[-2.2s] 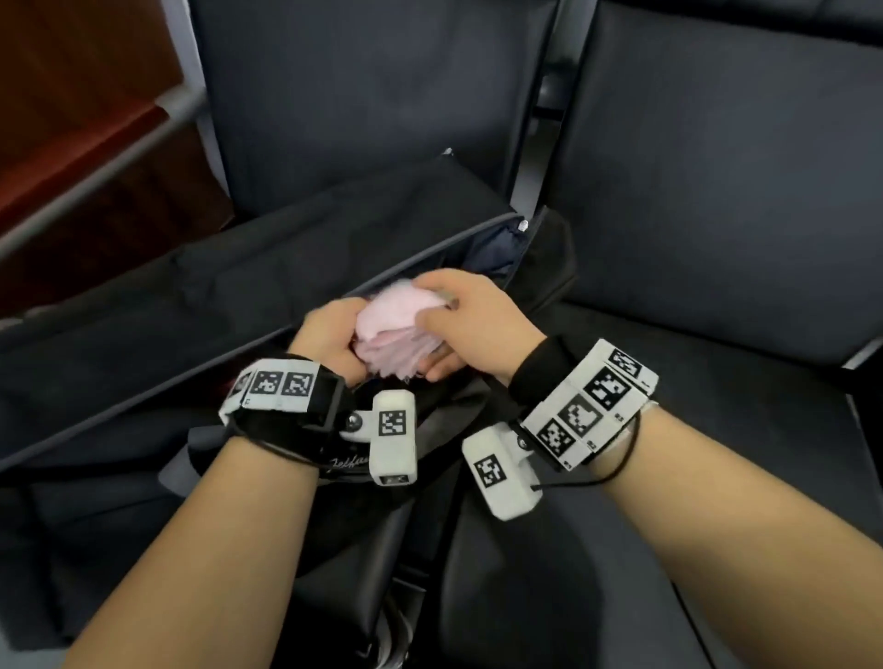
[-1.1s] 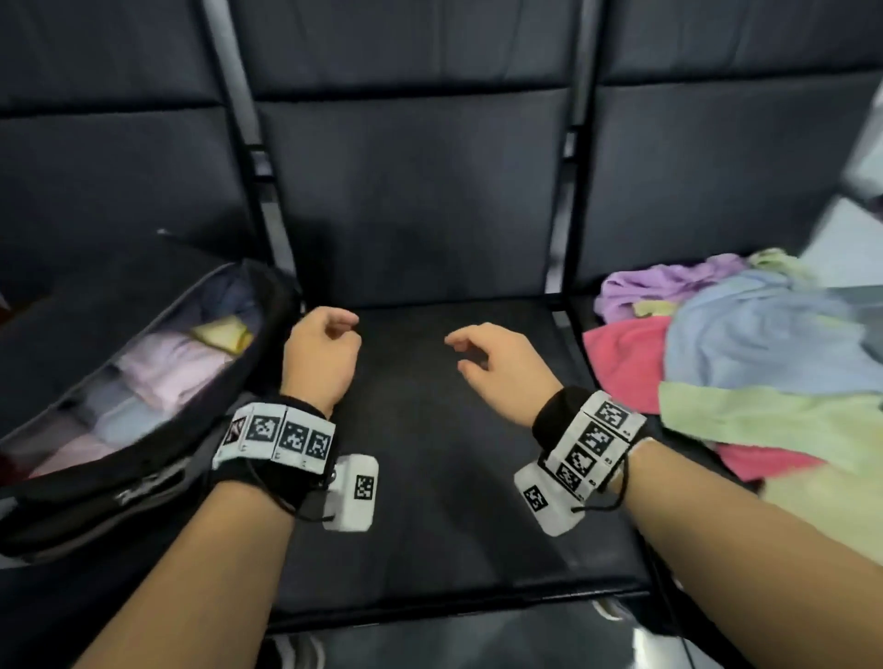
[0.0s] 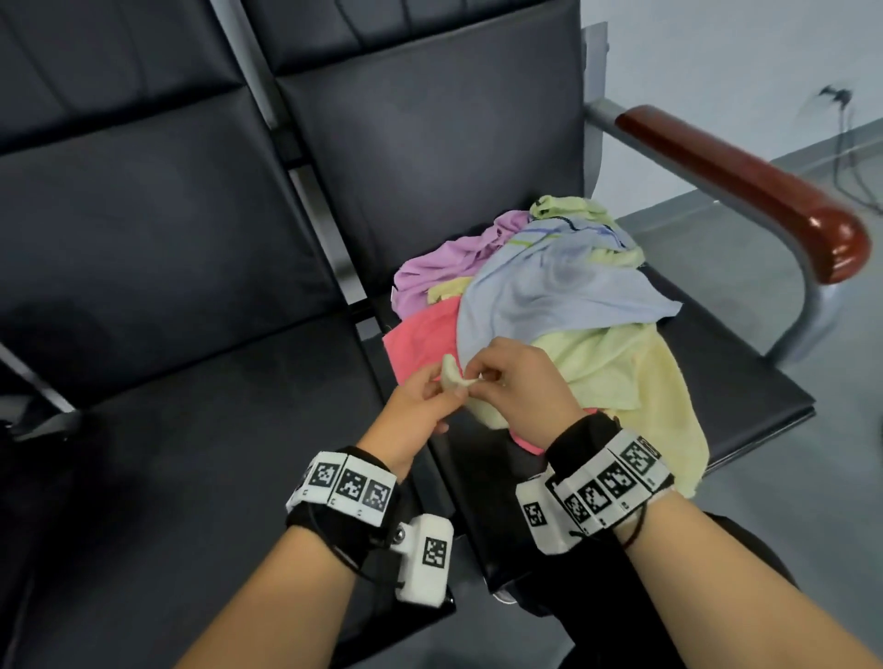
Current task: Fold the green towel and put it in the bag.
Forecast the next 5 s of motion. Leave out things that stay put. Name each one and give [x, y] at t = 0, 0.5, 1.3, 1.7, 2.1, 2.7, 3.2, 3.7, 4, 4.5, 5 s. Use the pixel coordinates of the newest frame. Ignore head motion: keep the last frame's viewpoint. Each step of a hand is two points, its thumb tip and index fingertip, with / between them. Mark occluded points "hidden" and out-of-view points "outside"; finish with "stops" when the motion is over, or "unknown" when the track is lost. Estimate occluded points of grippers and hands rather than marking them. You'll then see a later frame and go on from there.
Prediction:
light green striped towel: [573, 366] [230, 654] [87, 661] outside outside outside outside outside outside hidden hidden
light blue towel: [552, 290] [552, 290] [552, 290] [552, 290] [552, 290] [552, 290] [452, 373] [485, 356] [468, 397] [441, 416] [441, 416]
left hand: [462, 384]/[465, 369] [286, 391]/[285, 410] [1, 423]/[4, 438] outside [64, 475]/[57, 476] [183, 518]/[177, 528] [115, 520]/[125, 520] [125, 422]/[144, 421] [123, 425]/[130, 437] outside outside
right hand: [468, 388]/[470, 382] [365, 413]/[338, 365] [473, 374]/[478, 375] [396, 320]/[383, 343] [263, 420]/[259, 438] [240, 495]/[244, 493] [370, 477]/[369, 436] [582, 303]/[571, 288] [437, 414]/[432, 359] [208, 431]/[186, 416] [113, 577]/[96, 577]

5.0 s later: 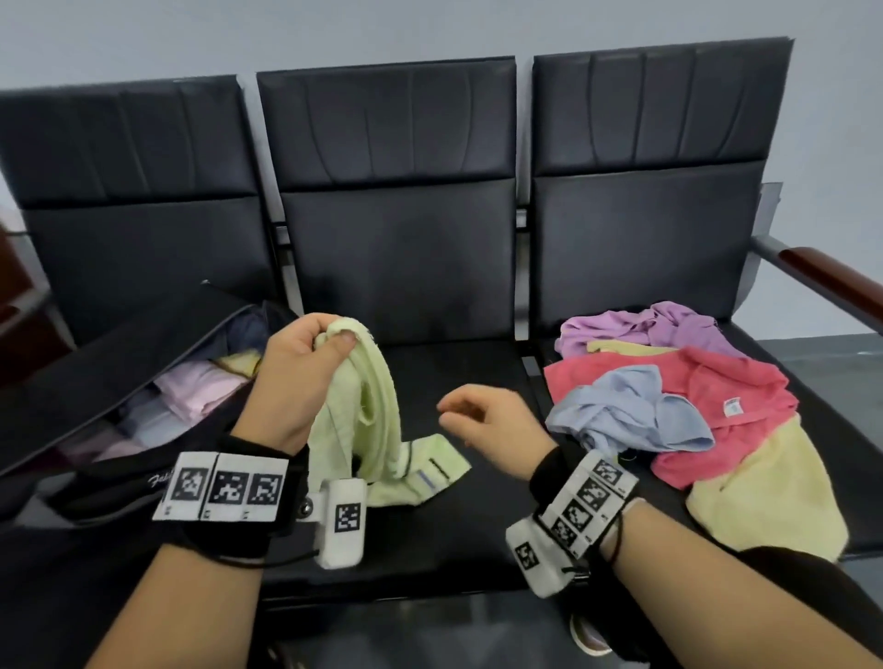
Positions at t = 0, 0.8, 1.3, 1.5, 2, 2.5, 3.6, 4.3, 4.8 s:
light green striped towel: [364, 414] [362, 448] [376, 416] [402, 408] [438, 439] [419, 459] [402, 487] [360, 463] [359, 417]
left hand: [351, 332]/[362, 334] [341, 349]/[350, 347] [312, 316]/[318, 315] [306, 302]/[315, 295] [349, 372]/[352, 358] [408, 409]/[412, 395] [362, 411]/[368, 402] [262, 357]/[269, 349] [196, 329]/[206, 318]
right hand: [440, 421]/[437, 415] [407, 451]/[411, 452] [485, 429]/[488, 438] [514, 384]/[510, 383] [517, 383]/[498, 366] [415, 417]/[422, 418] [415, 455]/[439, 453] [481, 460]/[489, 457] [488, 355]/[504, 350]

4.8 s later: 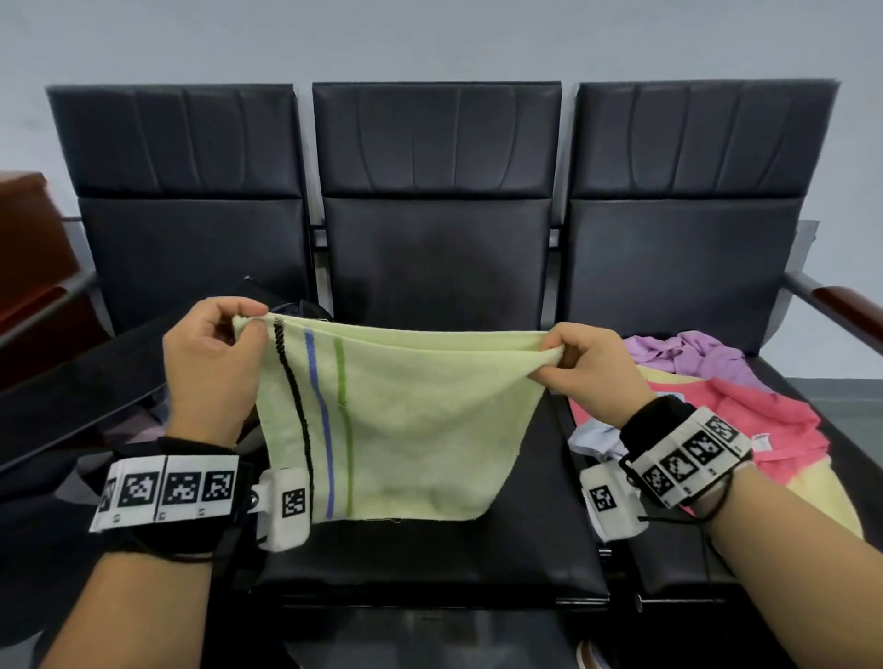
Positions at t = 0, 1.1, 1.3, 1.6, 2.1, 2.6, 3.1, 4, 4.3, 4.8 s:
light green striped towel: [400, 421] [433, 431] [439, 442] [441, 385] [444, 421] [444, 514] [445, 500] [452, 504] [461, 502] [406, 500]
left hand: [255, 324]/[266, 313] [256, 312]/[263, 307] [272, 316]/[282, 298] [296, 286]/[308, 279] [306, 409]/[319, 404] [327, 493]/[333, 486] [341, 458]/[346, 457] [352, 501]/[363, 500] [363, 494]/[374, 488] [368, 485]/[373, 487]
right hand: [527, 370]/[544, 367] [605, 311]/[618, 317] [598, 303]/[597, 295] [585, 273]/[584, 272] [577, 415]/[577, 418] [568, 462]/[567, 467] [538, 429]/[537, 432] [539, 487]/[544, 490] [547, 471]/[538, 463] [393, 491]/[391, 467]

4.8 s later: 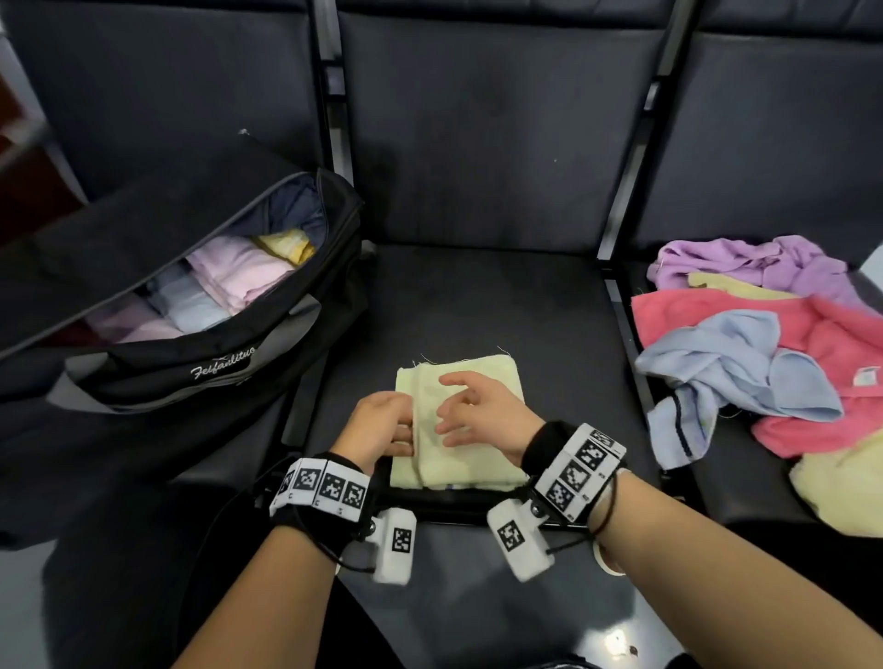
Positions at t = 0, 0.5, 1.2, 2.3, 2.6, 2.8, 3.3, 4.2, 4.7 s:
light green striped towel: [455, 421] [464, 421] [456, 415] [474, 425] [473, 422] [472, 422] [475, 430] [251, 322] [144, 259]
left hand: [410, 401]/[414, 402] [413, 423]/[430, 392] [431, 441]/[448, 429] [432, 433]/[432, 428] [434, 409]/[426, 413] [430, 402]/[419, 409] [430, 418]/[414, 402] [236, 299]/[248, 299] [126, 258]/[132, 247]
right hand: [444, 413]/[438, 385] [499, 440]/[480, 417] [503, 487]/[475, 467] [515, 420]/[520, 405] [514, 402]/[523, 395] [508, 404]/[519, 378] [504, 406]/[514, 404] [241, 300]/[253, 272] [166, 265]/[156, 229]

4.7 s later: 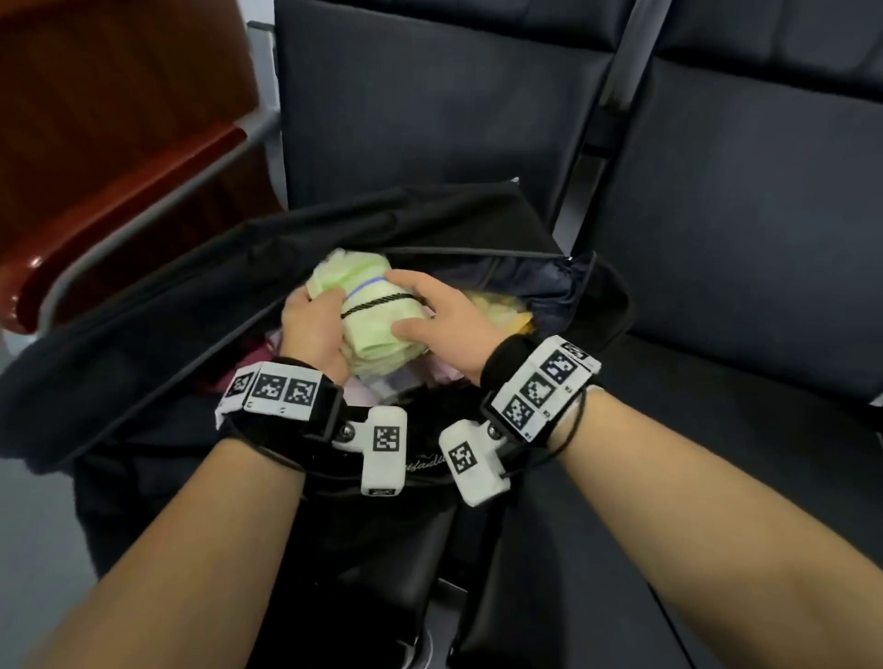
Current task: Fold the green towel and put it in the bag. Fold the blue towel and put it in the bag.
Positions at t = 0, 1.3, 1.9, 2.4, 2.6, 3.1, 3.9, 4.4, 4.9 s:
light green striped towel: [367, 312] hidden hidden [385, 362] stops
light blue towel: outside outside outside outside outside outside [854, 657] outside outside
left hand: [345, 303]/[349, 287] outside outside outside outside outside [734, 628]/[775, 638] outside outside
right hand: [395, 331]/[389, 282] outside outside outside outside outside outside outside outside

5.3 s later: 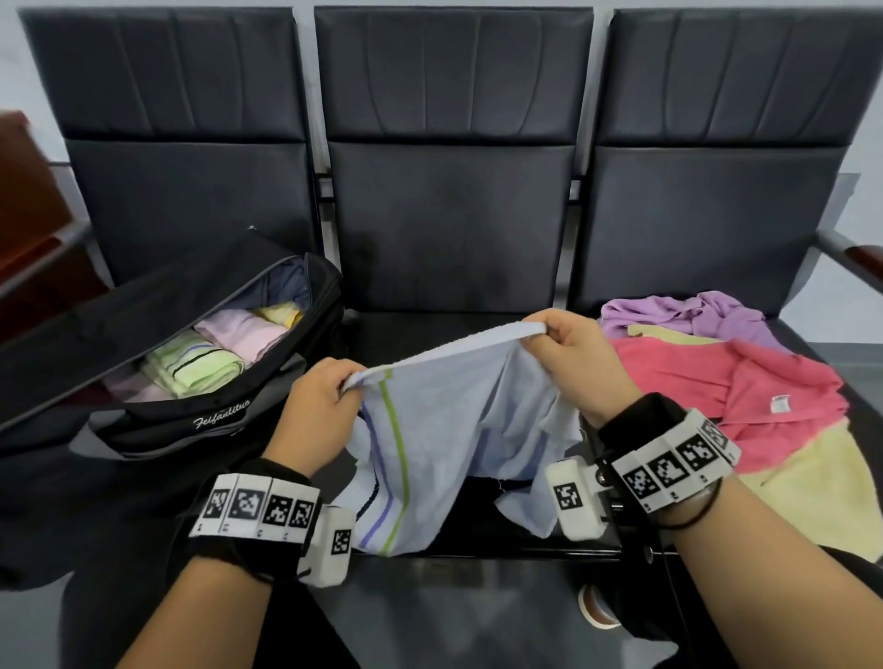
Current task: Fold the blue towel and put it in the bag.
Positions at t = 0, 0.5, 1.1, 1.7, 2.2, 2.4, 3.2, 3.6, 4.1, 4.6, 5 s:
light blue towel: [453, 421] [450, 448] [481, 458] [486, 458] [471, 472] [469, 474] [453, 470] [417, 439] [408, 392] [436, 393] [477, 409]
left hand: [358, 388]/[373, 388] [408, 398]/[415, 378] [433, 400]/[444, 405] [427, 376]/[442, 362] [446, 390]/[440, 374] [447, 394]/[452, 386] [407, 382]/[422, 369] [323, 330]/[338, 313] [237, 288]/[257, 273] [230, 288]/[255, 272] [231, 260]/[259, 244]
right hand: [527, 335]/[517, 337] [494, 385]/[482, 359] [531, 422]/[517, 420] [512, 407]/[487, 398] [446, 402]/[450, 408] [445, 399]/[449, 405] [458, 441]/[473, 438] [511, 469]/[526, 462] [542, 335]/[545, 335] [587, 296]/[592, 298] [635, 242]/[635, 231]

